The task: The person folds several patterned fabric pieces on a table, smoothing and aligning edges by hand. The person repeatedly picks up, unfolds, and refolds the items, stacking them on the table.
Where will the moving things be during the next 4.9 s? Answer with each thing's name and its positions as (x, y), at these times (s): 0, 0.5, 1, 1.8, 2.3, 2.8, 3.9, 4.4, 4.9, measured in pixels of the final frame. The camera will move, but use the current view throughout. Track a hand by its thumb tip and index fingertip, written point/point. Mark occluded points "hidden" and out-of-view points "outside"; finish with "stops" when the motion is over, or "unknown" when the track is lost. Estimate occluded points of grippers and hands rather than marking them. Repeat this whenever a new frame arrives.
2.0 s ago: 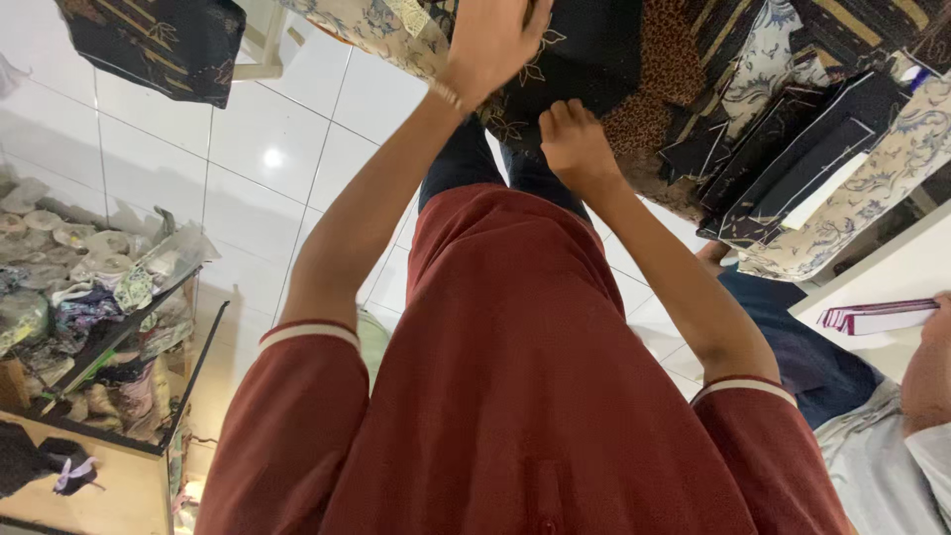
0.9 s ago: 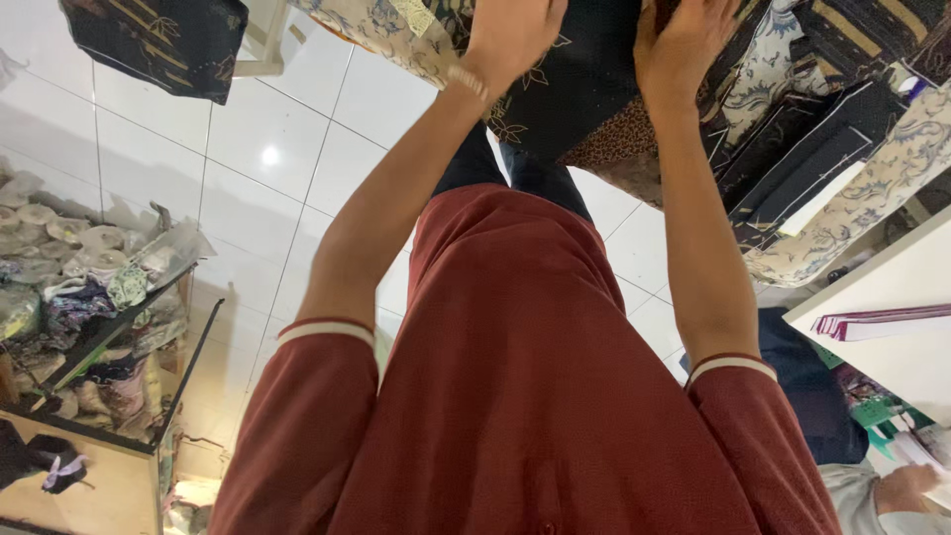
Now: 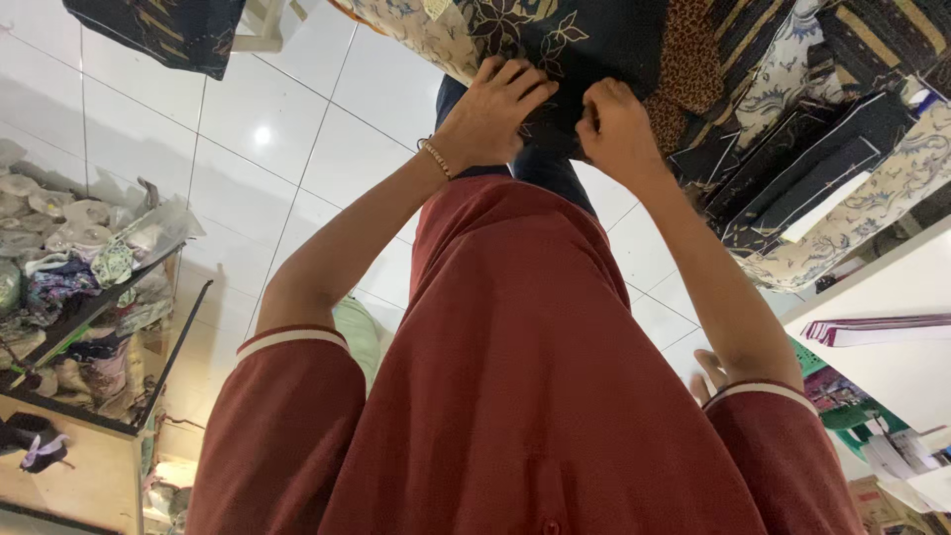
black fabric with gold floral pattern: (582, 56) (595, 62) (600, 58) (607, 66) (592, 63) (578, 61) (591, 65) (588, 60) (606, 56)
left hand: (520, 122)/(551, 84) outside/(573, 7) unknown
right hand: (588, 119)/(590, 112) (595, 119)/(607, 100) (578, 127)/(579, 115) (568, 141)/(617, 102) (622, 152)/(635, 139) (551, 134)/(549, 125) (598, 126)/(607, 116) (563, 139)/(561, 113) (567, 129)/(574, 123)

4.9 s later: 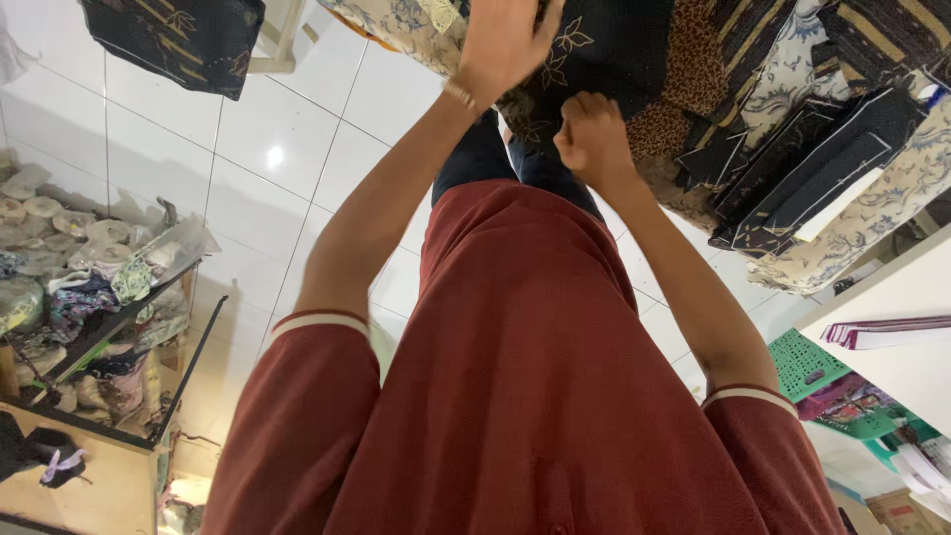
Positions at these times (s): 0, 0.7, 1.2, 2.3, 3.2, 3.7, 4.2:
left hand: (552, 8)/(547, 6) outside/(552, 4) (520, 62)/(529, 31) (537, 15)/outside (514, 110)/(535, 77) (564, 8)/outside (551, 6)/outside
right hand: (564, 130)/(570, 123) (583, 130)/(591, 107) (572, 129)/(573, 121) (579, 125)/(574, 110) (579, 121)/(589, 117) (580, 134)/(588, 117) (582, 129)/(577, 111)

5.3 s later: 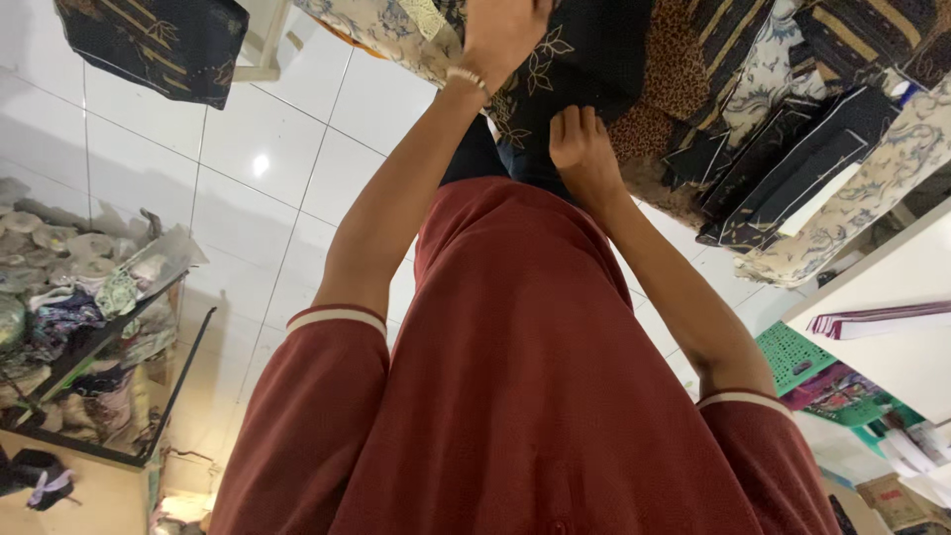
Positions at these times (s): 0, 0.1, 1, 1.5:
right hand: (569, 135)/(565, 120) (568, 133)/(564, 120) (564, 129)/(570, 126) (556, 150)/(566, 128)

